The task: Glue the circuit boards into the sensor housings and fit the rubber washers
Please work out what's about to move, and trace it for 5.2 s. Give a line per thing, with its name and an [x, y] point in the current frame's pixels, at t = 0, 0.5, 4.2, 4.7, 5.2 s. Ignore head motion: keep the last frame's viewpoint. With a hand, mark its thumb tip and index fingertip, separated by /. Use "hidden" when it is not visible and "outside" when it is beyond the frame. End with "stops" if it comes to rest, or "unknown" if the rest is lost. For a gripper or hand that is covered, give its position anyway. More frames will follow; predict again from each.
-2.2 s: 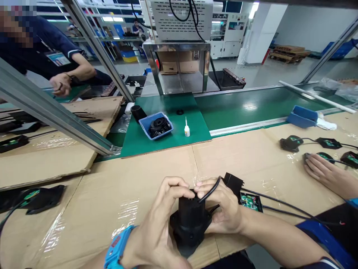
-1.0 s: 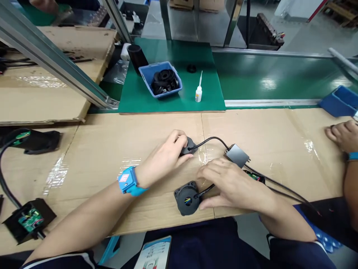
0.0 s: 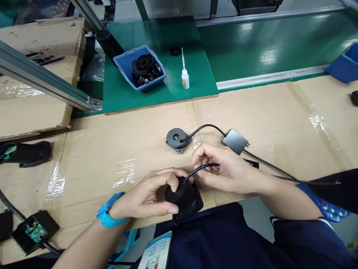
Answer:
black cabled sensor housing with washer fitted: [185, 198] [317, 98] stops
black cabled sensor housing with green board: hidden hidden [42, 158] outside [61, 152]
left hand: [180, 207]/[174, 195] [179, 179]/[158, 136] [81, 268]/[94, 241] outside [43, 162]/[50, 148]
right hand: [201, 172]/[196, 168] [201, 155]/[199, 143] outside outside [163, 195]/[164, 185]

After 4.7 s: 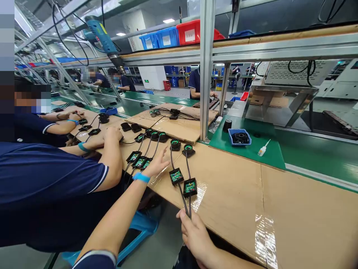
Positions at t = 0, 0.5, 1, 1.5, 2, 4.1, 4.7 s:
black cabled sensor housing with green board: [176, 145] [186, 153] [214, 170] [254, 190] [353, 199] stops
black cabled sensor housing with green board: [189, 151] [196, 153] [229, 167] [269, 176] [276, 173] hidden hidden
black cabled sensor housing with green board: [156, 135] [156, 135] [156, 135] hidden hidden hidden [162, 138]
black cabled sensor housing with green board: [163, 137] [163, 137] [163, 137] [163, 137] [163, 137] [163, 137] [173, 144]
left hand: [171, 157]/[170, 151] [187, 153]/[188, 150] [224, 177]/[224, 164] [265, 198]/[259, 173] [289, 169]/[279, 169] [196, 185]/[188, 172] [143, 192]/[146, 190]
right hand: [183, 209]/[177, 218] [251, 192]/[242, 194] [343, 237]/[323, 231] outside [302, 197]/[305, 192] [256, 224]/[251, 219] [136, 213]/[141, 209]

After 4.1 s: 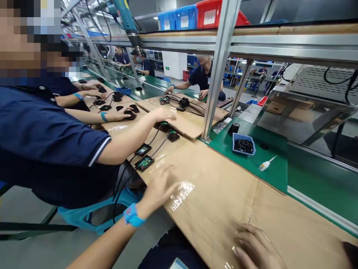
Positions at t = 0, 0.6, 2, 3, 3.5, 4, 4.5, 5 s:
black cabled sensor housing with green board: hidden [163, 127] [169, 139] [240, 206] stops
black cabled sensor housing with green board: [173, 136] [170, 136] [181, 140] [255, 198] stops
small white glue bottle: [265, 165] [265, 165] [265, 165] [265, 165] [265, 165] [264, 165] [272, 166] outside
black slotted rubber washer: hidden hidden hidden hidden hidden hidden [244, 156] [220, 187]
left hand: [180, 184]/[177, 169] [129, 177]/[134, 175] [174, 142]/[177, 139] [240, 212]/[249, 194] [254, 145]/[253, 139] [252, 147]/[251, 142] [247, 153]/[245, 151] [226, 181]/[225, 180]
right hand: [232, 247]/[229, 239] [116, 195]/[123, 192] [183, 186]/[177, 195] outside [278, 179]/[280, 178] [260, 164]/[262, 162] [266, 164]/[266, 165] outside

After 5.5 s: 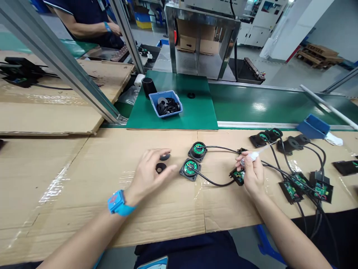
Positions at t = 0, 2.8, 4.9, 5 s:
black cabled sensor housing with green board: [190, 169] [186, 181] [186, 179] [186, 178]
small white glue bottle: [250, 158] [220, 184] [226, 165] [224, 165]
left hand: [176, 165]/[172, 151] [185, 182]/[189, 169] [183, 178]/[187, 171] [185, 178]/[188, 169]
right hand: [247, 154]/[243, 153] [211, 180]/[214, 180] [221, 172]/[218, 165] unknown

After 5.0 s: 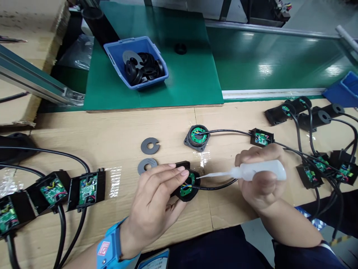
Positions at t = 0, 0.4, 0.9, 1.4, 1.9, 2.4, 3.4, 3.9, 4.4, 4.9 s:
black cabled sensor housing with green board: [185, 184] [191, 188] [192, 189] [192, 186] [193, 190] stops
black cabled sensor housing with green board: [197, 137] [197, 137] [197, 137] [197, 137] [197, 138] [198, 153] [198, 155] [203, 157] stops
small white glue bottle: [252, 176] [240, 168] [237, 170] [251, 152] [278, 147] [269, 158] [270, 159] [254, 147] [254, 145] [253, 150]
left hand: [184, 184]/[186, 175] [196, 195]/[193, 173] [198, 199]/[193, 175] [197, 201]/[192, 174] [206, 148]/[198, 131] [198, 155]/[207, 141] [203, 160]/[205, 141] [212, 170]/[210, 144] stops

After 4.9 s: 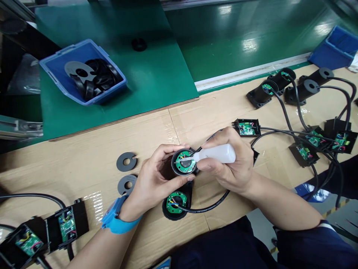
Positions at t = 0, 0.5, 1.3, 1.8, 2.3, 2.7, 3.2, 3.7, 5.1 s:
black cabled sensor housing with green board: [176, 203] [176, 203] [176, 203] [175, 206] [176, 217] [177, 215] [177, 217] [177, 211] [178, 208]
black cabled sensor housing with green board: [183, 163] [179, 157] stops
small white glue bottle: [216, 155] [231, 114] [159, 76] [159, 82] stops
black slotted rubber washer: [127, 185] [127, 185] [125, 186] [159, 218] [162, 227] [153, 228] [175, 217] [181, 213] [178, 210]
left hand: [192, 177]/[186, 150] [181, 170]/[173, 140] [119, 195]/[123, 193] [182, 225]/[155, 224] [186, 227]/[161, 235] [163, 246]/[153, 241] [181, 240]/[174, 215] [184, 231]/[180, 202] [181, 202]/[183, 187]
right hand: [196, 164]/[205, 152] [234, 101]/[222, 112] [158, 86]/[169, 63] [204, 223]/[194, 213] [194, 224]/[184, 219] [199, 210]/[197, 209] [200, 206]/[197, 205] [201, 208]/[198, 205] [192, 231]/[190, 218]

